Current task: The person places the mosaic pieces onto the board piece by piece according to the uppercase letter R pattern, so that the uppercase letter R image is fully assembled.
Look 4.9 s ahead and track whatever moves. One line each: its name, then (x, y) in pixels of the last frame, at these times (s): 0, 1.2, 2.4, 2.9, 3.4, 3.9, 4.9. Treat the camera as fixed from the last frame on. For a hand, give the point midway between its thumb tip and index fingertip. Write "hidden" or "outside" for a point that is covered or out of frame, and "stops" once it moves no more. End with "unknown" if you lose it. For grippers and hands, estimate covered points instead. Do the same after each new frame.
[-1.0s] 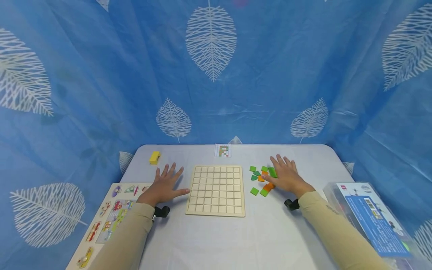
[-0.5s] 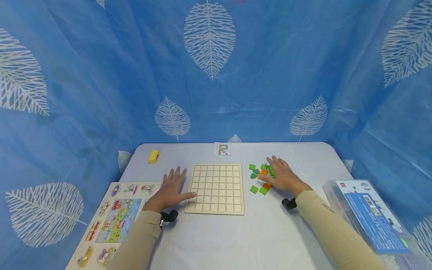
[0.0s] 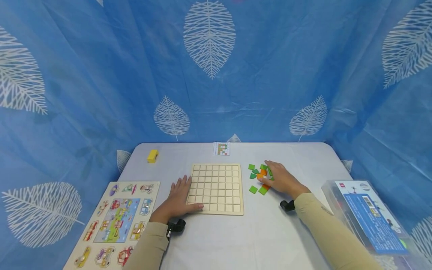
orange square mosaic tile: (263, 173) (263, 173) (263, 173) (263, 172) (262, 168) (254, 170) (237, 170)
right hand: (264, 171) (265, 173) (266, 175) (266, 175) (263, 173) (257, 172) (239, 171)

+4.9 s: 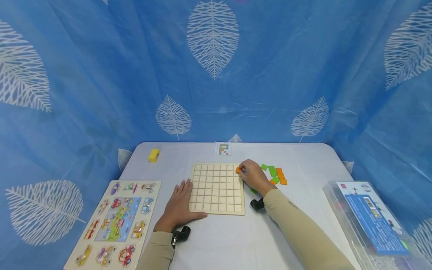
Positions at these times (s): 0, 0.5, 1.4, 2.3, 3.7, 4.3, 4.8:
orange square mosaic tile: (239, 170) (229, 172) (216, 172) (210, 173) stops
right hand: (240, 171) (230, 172) (216, 172) (211, 174) (224, 169) (236, 166) (249, 162)

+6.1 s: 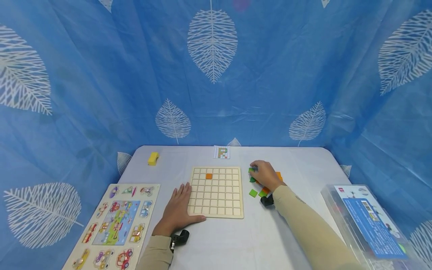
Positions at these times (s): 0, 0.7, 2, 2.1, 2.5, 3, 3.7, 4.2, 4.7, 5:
green square mosaic tile: (251, 170) (252, 170) (248, 169) (248, 169) (244, 169) (241, 169) (236, 171) (230, 172) (226, 174) (224, 174)
right hand: (251, 169) (252, 170) (248, 169) (248, 169) (245, 169) (242, 170) (236, 171) (230, 171) (226, 174) (223, 175)

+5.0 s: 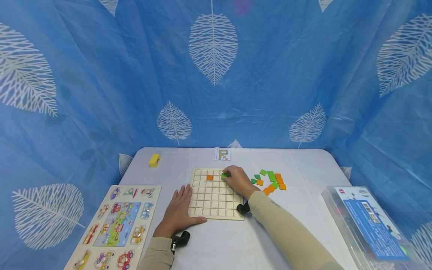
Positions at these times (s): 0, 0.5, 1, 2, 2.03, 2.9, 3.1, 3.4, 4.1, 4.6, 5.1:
right hand: (224, 176) (219, 177) (216, 178) (216, 178) (216, 178) (220, 175) (221, 175) (224, 175) (235, 174) (245, 173) (253, 174)

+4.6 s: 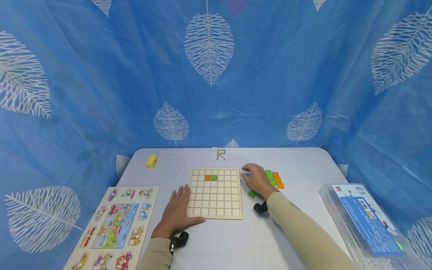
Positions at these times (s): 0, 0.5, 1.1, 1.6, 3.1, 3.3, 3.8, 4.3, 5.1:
orange square mosaic tile: (258, 182) (258, 182) (258, 182) (258, 182) (258, 181) (258, 181) (255, 180) (250, 179) (243, 177)
right hand: (243, 173) (251, 174) (258, 176) (258, 176) (259, 183) (259, 182) (255, 181) (251, 180) (243, 177)

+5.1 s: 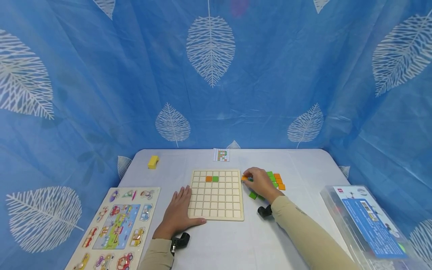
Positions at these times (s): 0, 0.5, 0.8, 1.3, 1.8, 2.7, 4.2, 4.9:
orange square mosaic tile: (244, 178) (240, 177) (238, 177) (233, 178) (228, 178) (222, 179) stops
right hand: (244, 179) (241, 178) (238, 177) (233, 178) (228, 179) (223, 180) stops

